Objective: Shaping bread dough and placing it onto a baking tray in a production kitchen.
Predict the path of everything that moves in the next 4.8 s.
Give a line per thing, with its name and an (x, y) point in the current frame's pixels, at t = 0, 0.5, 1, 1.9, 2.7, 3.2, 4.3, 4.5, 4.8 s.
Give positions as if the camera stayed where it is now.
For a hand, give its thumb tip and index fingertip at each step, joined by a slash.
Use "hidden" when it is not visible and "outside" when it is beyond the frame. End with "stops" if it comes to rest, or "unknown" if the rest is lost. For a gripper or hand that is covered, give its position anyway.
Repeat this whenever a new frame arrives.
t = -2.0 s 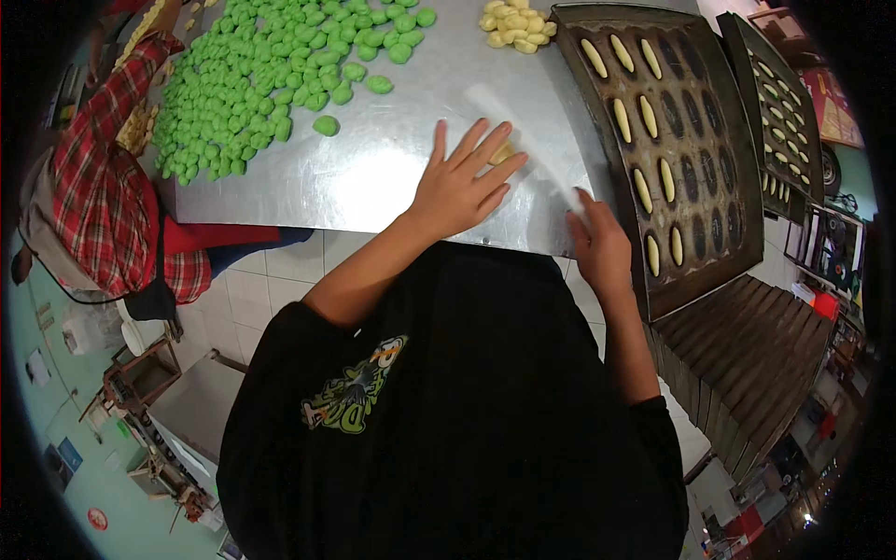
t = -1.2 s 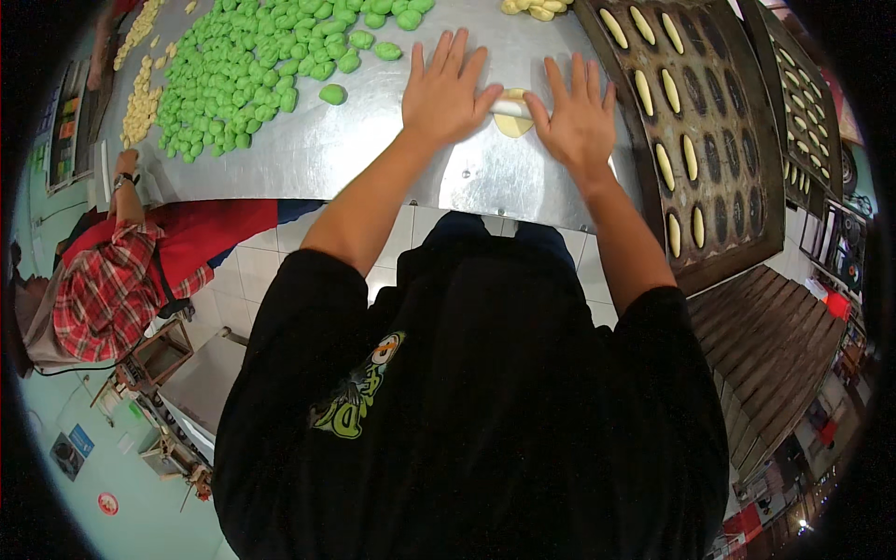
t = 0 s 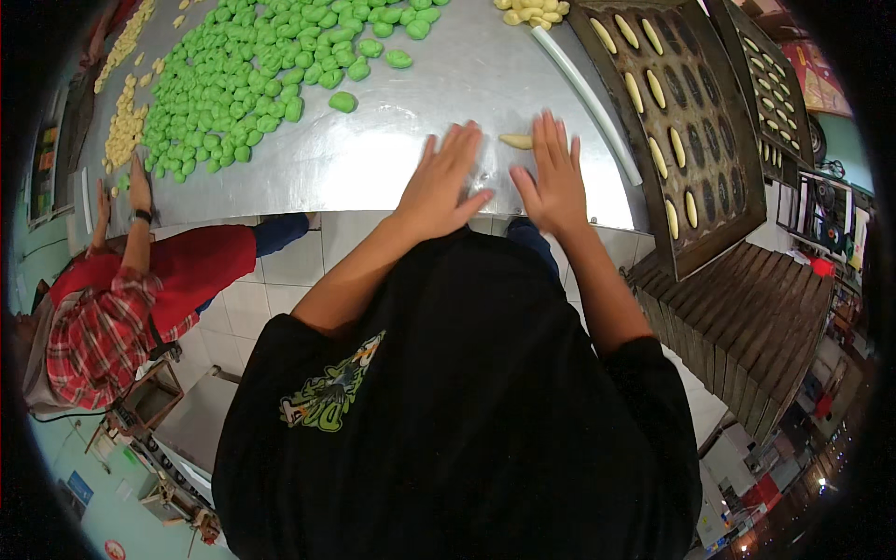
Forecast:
white rolling pin: (594, 101) (594, 101) (594, 101) (594, 101) (566, 107) (572, 126) (520, 115) (518, 106) (516, 142)
yellow dough piece: (521, 141) (517, 142) (514, 143) (650, 78) (675, 87) stops
yellow dough piece: hidden hidden hidden hidden (505, 32) (467, 100) (498, 125) (495, 121) (496, 114)
left hand: (488, 194)/(475, 132) (446, 170)/(419, 126) (448, 164)/(422, 123) (488, 142)/(456, 116) (499, 42)/(490, 37) (476, 107)/(486, 89) (488, 84)/(467, 45) (479, 80)/(467, 28) (493, 170)/(466, 114)
right hand: (505, 165)/(534, 116) (466, 177)/(494, 127) (529, 155)/(523, 136) (652, 85)/(656, 76) (585, 178)/(596, 140) (593, 193)/(597, 164) (517, 95)/(537, 59) (519, 78)/(533, 49) (525, 159)/(540, 123)

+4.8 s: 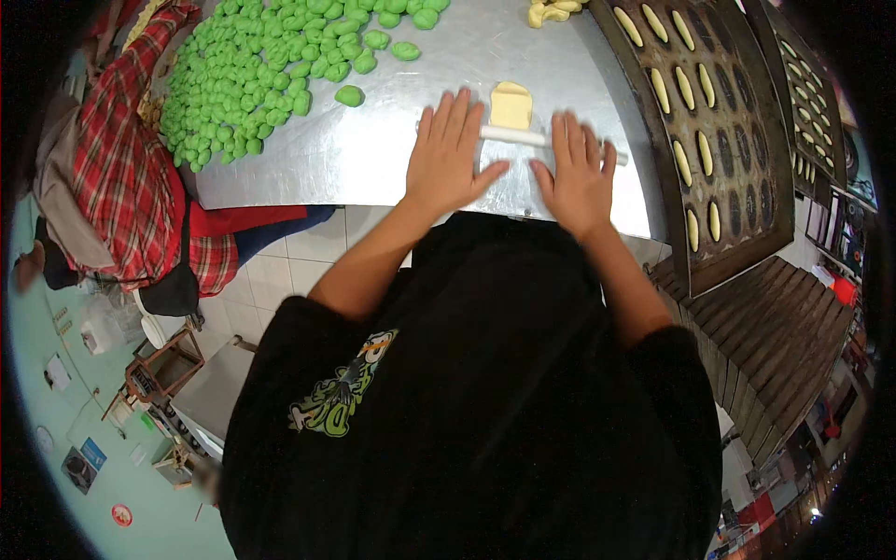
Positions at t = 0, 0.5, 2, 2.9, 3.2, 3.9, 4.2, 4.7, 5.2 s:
white rolling pin: (529, 139) (620, 118) (620, 118) (620, 118) (620, 118) (620, 118) (620, 118) (608, 112) (591, 125)
yellow dough piece: (511, 106) (519, 114) hidden (827, 128) (793, 139) (732, 160) stops
yellow dough piece: hidden hidden hidden hidden hidden hidden (528, 11) (528, 63) (527, 127)
left hand: (507, 165)/(480, 105) (531, 146)/(507, 56) (554, 176)/(535, 115) (518, 149)/(511, 125) (550, 137)/(533, 118) (542, 122)/(524, 101) (531, 24)/(521, 5) (531, 141)/(546, 119) (537, 140)/(533, 89)
right hand: (541, 155)/(558, 118) (540, 121)/(553, 82) (591, 243)/(577, 224) (813, 135)/(825, 123) (729, 182)/(739, 167) (718, 160)/(731, 144) (618, 192)/(630, 153) (619, 191)/(628, 158) (617, 197)/(623, 171)

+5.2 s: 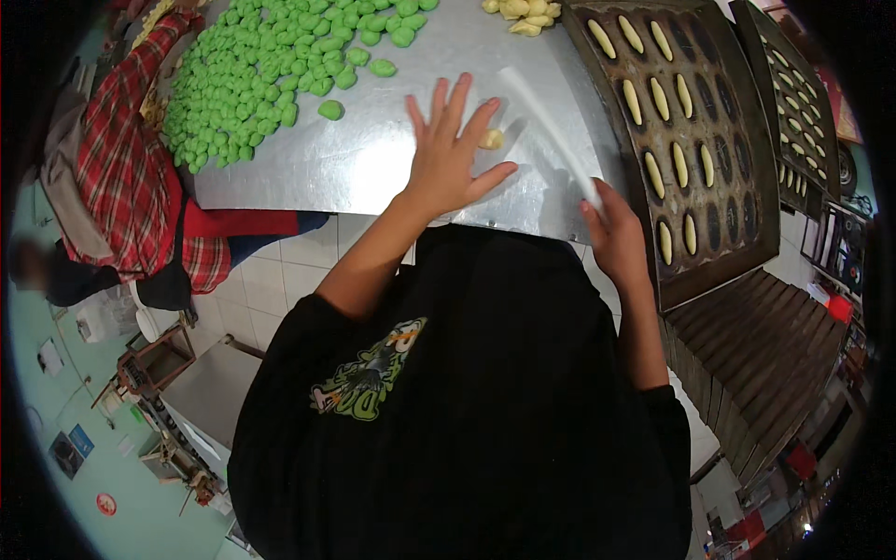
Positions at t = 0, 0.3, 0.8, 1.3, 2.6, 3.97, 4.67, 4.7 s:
white rolling pin: (556, 136) (518, 160) (503, 117) (492, 177) (578, 134) stops
yellow dough piece: (491, 139) (491, 139) (493, 133) (493, 134) (493, 134) (493, 134) (704, 221) (707, 220)
left hand: (501, 152)/(495, 103) (457, 168)/(467, 144) (480, 89)/(457, 47) (467, 219)/(450, 157) (531, 184)/(507, 135) (699, 183)/(706, 141) (693, 208)/(707, 204) (695, 205)/(710, 199)
right hand: (584, 207)/(591, 181) (550, 175)/(543, 148) (507, 93)/(530, 51) (531, 208)/(535, 166) (569, 273)/(552, 244) (719, 252)/(726, 241) (698, 229)/(705, 217) (703, 227)/(712, 216)

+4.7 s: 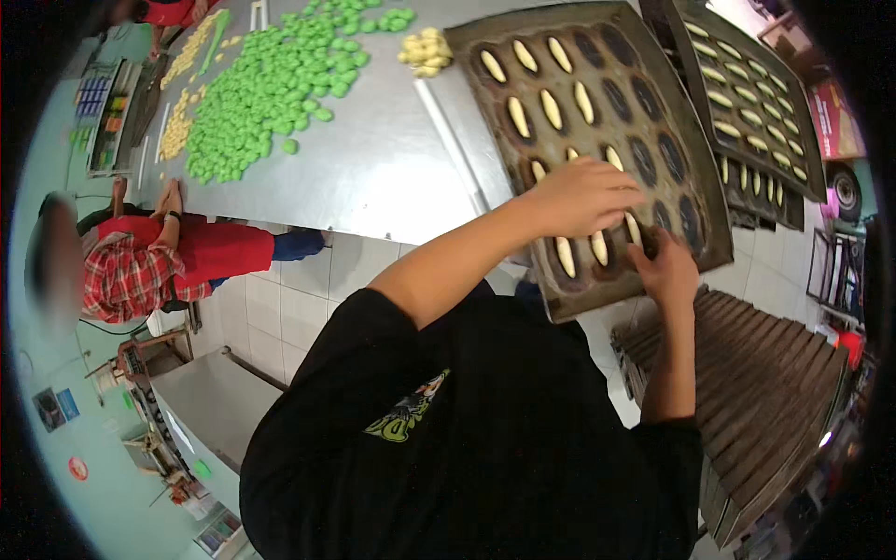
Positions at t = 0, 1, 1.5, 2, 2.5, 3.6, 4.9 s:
white rolling pin: (454, 151) (484, 150) (413, 179) (413, 164) (450, 144) stops
yellow dough piece: hidden hidden (412, 169) (408, 158) (409, 162) hidden (589, 51)
left hand: (610, 213)/(630, 204) (415, 190)/(427, 160) (390, 186)/(393, 154) (402, 171)/(384, 125) (417, 209)/(393, 137) (366, 213)/(344, 171) (397, 194)/(369, 170)
right hand: (636, 242)/(649, 230) (489, 224)/(503, 199) (438, 192)/(444, 158) (424, 164)/(442, 129) (436, 183)/(440, 147) (376, 190)/(397, 147) (595, 68)/(602, 57)

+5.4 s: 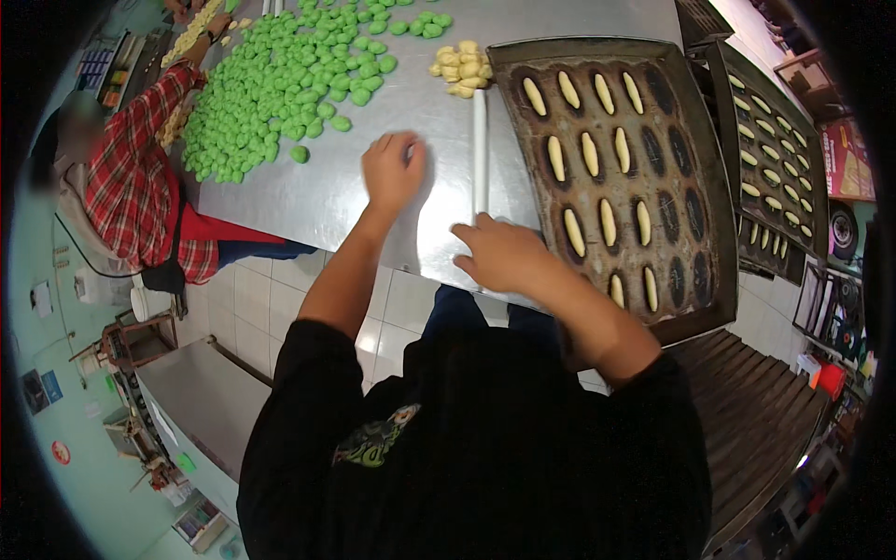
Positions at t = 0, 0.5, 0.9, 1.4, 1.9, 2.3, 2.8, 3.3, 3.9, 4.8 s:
white rolling pin: (480, 172) (500, 216) (496, 179) (441, 207) (428, 216) (493, 156) stops
yellow dough piece: hidden hidden hidden (429, 201) (426, 191) (424, 200) (410, 213) (412, 219) (415, 226) (646, 137)
left hand: (421, 147)/(417, 140) (440, 124)/(436, 118) (444, 231)/(457, 197) (425, 189)/(419, 152) (418, 232)/(403, 184) (444, 230)/(431, 151) (406, 251)/(401, 199) (374, 206)/(359, 170) (373, 200)/(360, 170) (374, 200)/(347, 180)
right hand: (465, 252)/(465, 227) (485, 301)/(496, 291) (499, 260)/(509, 243) (458, 205)/(481, 167) (456, 234)/(472, 200) (451, 208)/(464, 170) (410, 236)/(438, 186) (390, 259)/(412, 212) (442, 227)/(436, 215) (638, 146)/(648, 136)

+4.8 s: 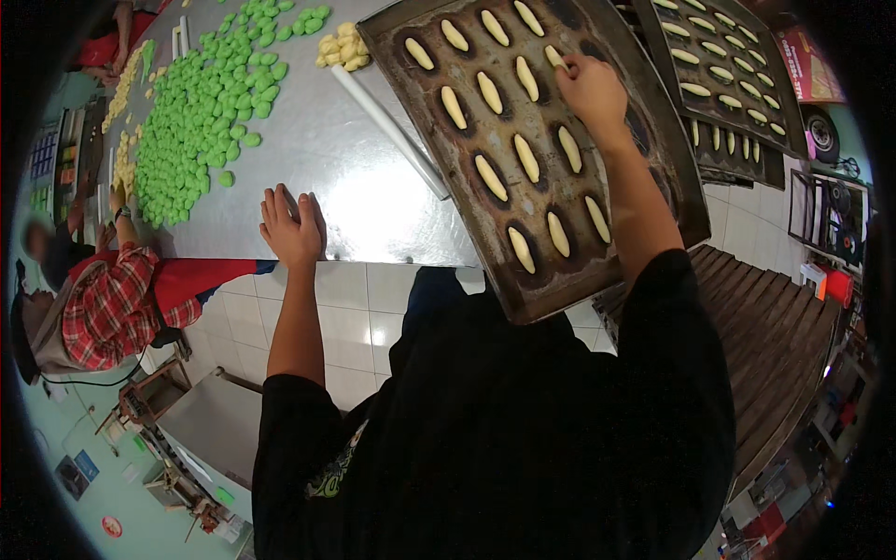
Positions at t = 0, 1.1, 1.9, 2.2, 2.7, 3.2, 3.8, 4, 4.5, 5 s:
white rolling pin: (391, 130) (417, 163) (362, 200) (367, 176) (392, 158) (392, 127) stops
yellow dough piece: hidden (313, 68) (364, 190) (363, 187) (360, 188) (360, 200) (355, 204) (353, 206) (349, 209) (592, 127)
left hand: (304, 197)/(278, 186) (321, 73)/(322, 59) (347, 197)/(333, 157) (349, 157)/(324, 117) (369, 261)/(324, 192) (371, 265)/(353, 200) (312, 225)/(290, 194) (315, 222)/(294, 191) (311, 211)/(291, 187) (301, 218)/(270, 212)
right hand: (555, 73)/(566, 60) (440, 236)/(447, 212) (378, 197)/(387, 155) (372, 148)/(387, 109) (435, 220)/(431, 182) (371, 232)/(378, 188) (334, 245)/(342, 198) (319, 193)/(332, 151) (363, 211)/(358, 199) (608, 151)/(626, 134)

